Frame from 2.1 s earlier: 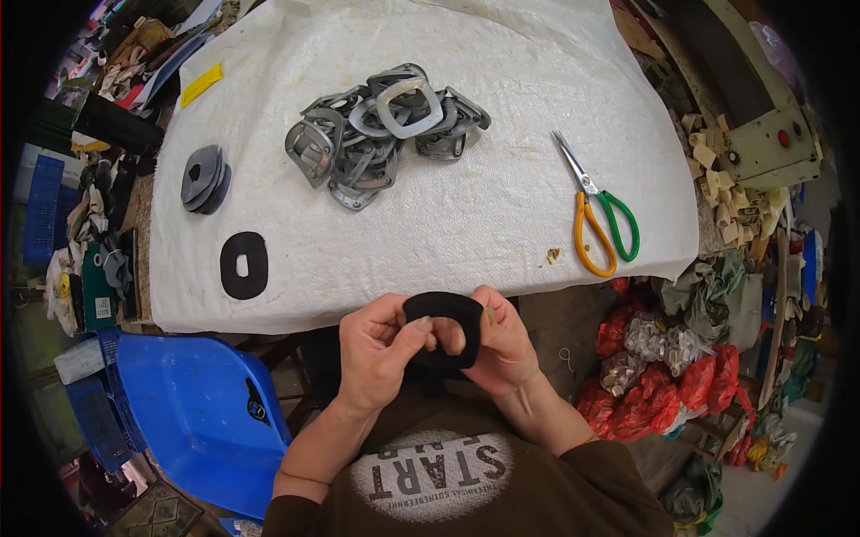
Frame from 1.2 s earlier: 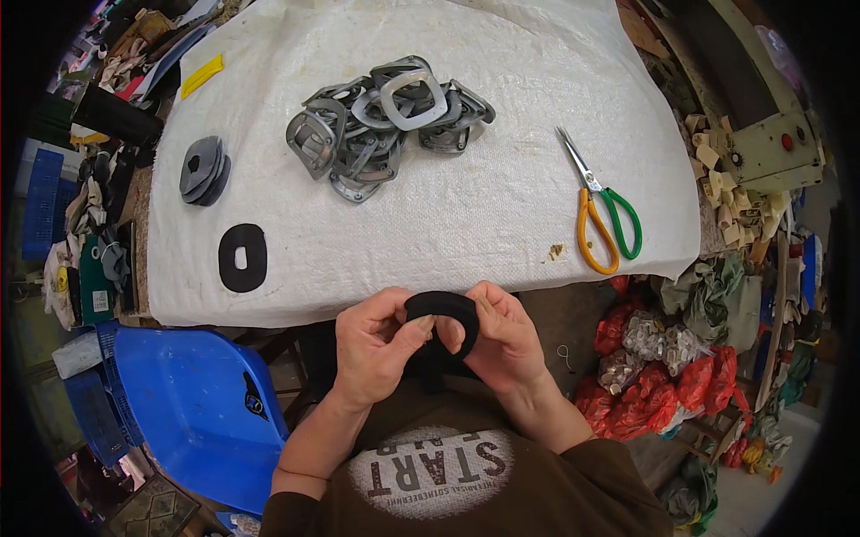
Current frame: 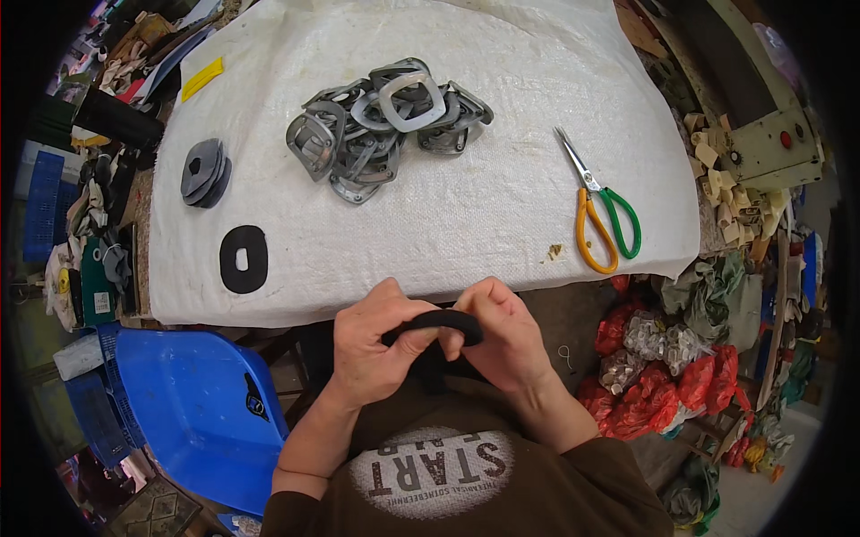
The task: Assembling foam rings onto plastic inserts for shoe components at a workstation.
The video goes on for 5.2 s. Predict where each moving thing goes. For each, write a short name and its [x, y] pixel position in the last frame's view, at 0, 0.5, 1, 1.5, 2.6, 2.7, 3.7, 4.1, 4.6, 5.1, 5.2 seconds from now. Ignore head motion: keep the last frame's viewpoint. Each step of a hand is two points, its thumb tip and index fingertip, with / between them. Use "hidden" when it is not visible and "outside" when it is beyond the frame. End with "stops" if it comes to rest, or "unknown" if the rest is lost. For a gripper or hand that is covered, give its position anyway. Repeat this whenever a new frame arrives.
black foam-covered buckle ring: [433, 329] [440, 336] [432, 316] [428, 297] [438, 339] [439, 340] [434, 340] [430, 333] stops
left hand: [446, 334]/[443, 312] [441, 335]/[443, 316] [436, 317]/[430, 306] [435, 308]/[424, 277] [438, 336]/[429, 326] [437, 336]/[429, 326] [441, 335]/[432, 325] [433, 334]/[430, 325] [430, 338]/[430, 328] stops
right hand: [486, 306]/[471, 310] [482, 326]/[468, 326] [477, 315]/[459, 294] [463, 291]/[455, 281] [492, 332]/[484, 337] [492, 334]/[483, 339] [477, 316]/[473, 324] [483, 317]/[463, 320] [472, 341]/[472, 331] [475, 338]/[470, 323] [472, 335]/[470, 324]

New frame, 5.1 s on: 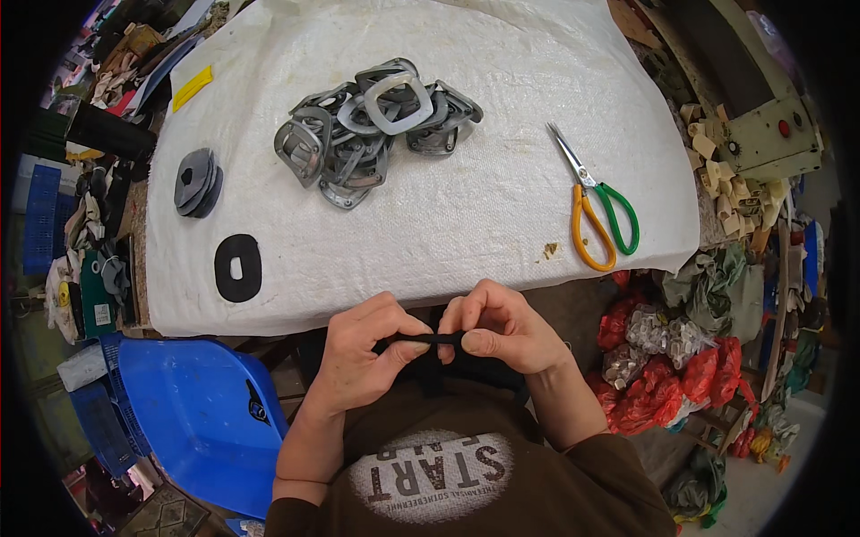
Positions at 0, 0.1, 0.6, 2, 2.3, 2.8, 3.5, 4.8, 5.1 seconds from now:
black foam-covered buckle ring: [425, 340] [423, 339] [422, 343] [432, 337] [431, 346] [433, 357] [446, 367] [435, 336] [437, 333]
left hand: [426, 345]/[422, 334] [424, 345]/[419, 334] [426, 346]/[419, 336] [421, 357]/[430, 347] [424, 347]/[421, 336] [439, 353]/[430, 343] [438, 358]/[438, 353] [437, 335]/[426, 332] [445, 336]/[433, 331]
right hand: [469, 342]/[464, 326] [466, 339]/[464, 328] [473, 330]/[463, 331] [475, 332]/[478, 336] [466, 343]/[459, 339] [464, 331]/[465, 338] [472, 350]/[474, 361] [456, 330]/[440, 326] [457, 328]/[447, 319]

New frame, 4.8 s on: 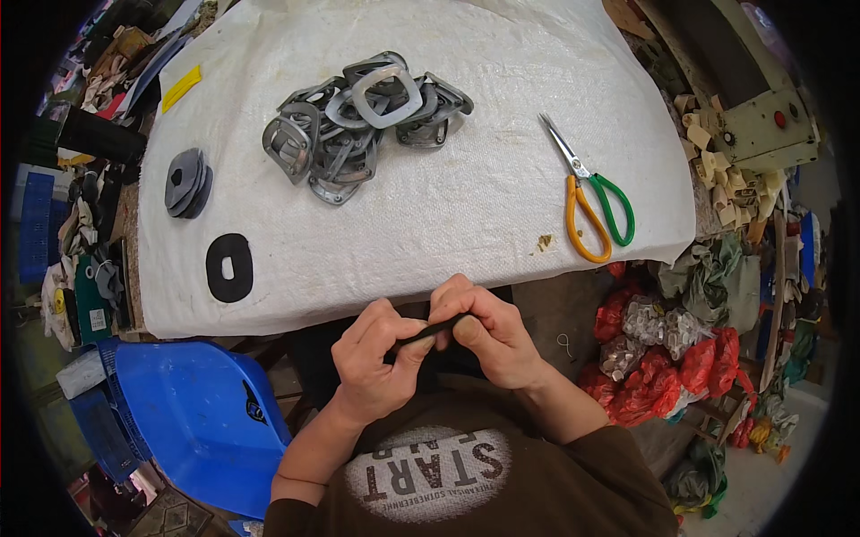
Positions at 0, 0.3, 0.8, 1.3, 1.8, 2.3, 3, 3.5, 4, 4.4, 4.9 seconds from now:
black foam-covered buckle ring: [429, 332] [430, 329] [430, 311] [416, 322] [420, 333] [427, 340] [437, 323] [430, 333] [425, 311] stops
left hand: [431, 331]/[419, 328] [439, 331]/[426, 327] [426, 344]/[433, 331] [392, 309]/[420, 329] [425, 316]/[424, 342] [412, 321]/[433, 342] [409, 305]/[427, 334] [411, 297]/[420, 332] [390, 291]/[407, 318] [381, 293]/[405, 306] [431, 336]/[423, 304]
right hand: [449, 326]/[433, 322] [451, 323]/[441, 315] [460, 295]/[439, 281] [453, 314]/[434, 279] [442, 323]/[440, 315] [442, 308]/[442, 324] [454, 302]/[444, 317] [457, 307]/[442, 327] [441, 310]/[430, 284] [420, 336]/[436, 264] [442, 303]/[435, 262]

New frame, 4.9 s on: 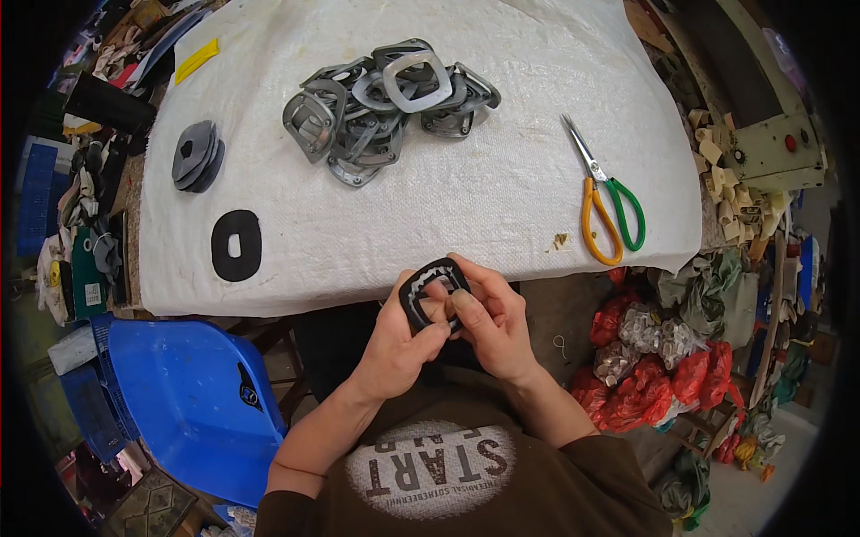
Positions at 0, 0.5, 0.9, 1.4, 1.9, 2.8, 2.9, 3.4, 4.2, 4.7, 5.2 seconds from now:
black foam-covered buckle ring: [435, 297] [435, 291] [415, 301] [237, 381] hidden hidden hidden hidden hidden hidden hidden
flat black foam ring: [235, 244] [235, 244] [235, 244] [235, 244] [236, 242] [408, 222] [405, 224] [412, 243] [402, 233] [402, 233] [411, 235]
silver-gray square insert: [417, 81] [417, 81] [417, 81] [417, 81] [417, 81] [463, 175] [464, 186] [476, 211] [428, 246] [420, 251] [416, 237]
left hand: [446, 326]/[439, 294] [441, 318]/[437, 281] [419, 327]/[415, 307] [237, 385]/[231, 383] [273, 297]/[252, 258] [429, 294]/[439, 249] [409, 289]/[415, 251] [385, 264]/[397, 246] [399, 258]/[401, 224] [383, 255]/[390, 230] [379, 277]/[372, 230]
right hand: [458, 294]/[453, 252] [465, 284]/[449, 251] [453, 281]/[433, 264] [467, 222]/[457, 204] [458, 133]/[453, 103] [484, 181]/[471, 169] [477, 202]/[468, 184] [500, 201]/[499, 167] [452, 257]/[470, 237] [442, 288]/[435, 224] [430, 277]/[430, 213]

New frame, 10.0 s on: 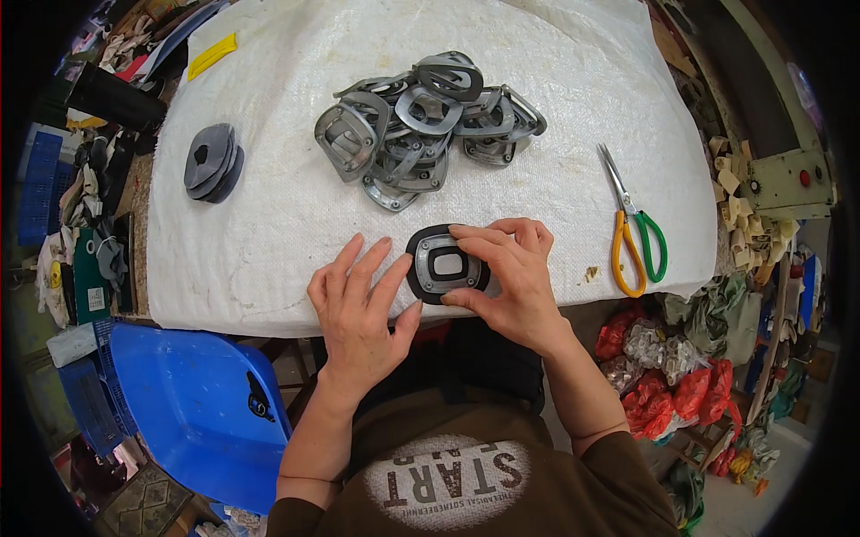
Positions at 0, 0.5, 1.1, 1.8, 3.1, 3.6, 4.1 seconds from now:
flat black foam ring: [446, 264] [446, 263] [446, 263] [442, 313] [464, 355] [461, 347] [467, 347]
silver-gray square insert: [449, 264] [448, 263] [448, 263] [440, 315] [463, 359] [460, 351] [467, 350]
right hand: [457, 298]/[465, 245] [457, 295]/[463, 243] [457, 295]/[464, 242] [504, 331]/[522, 264] [525, 318]/[472, 298] [469, 349]/[487, 295] [483, 342]/[494, 312]

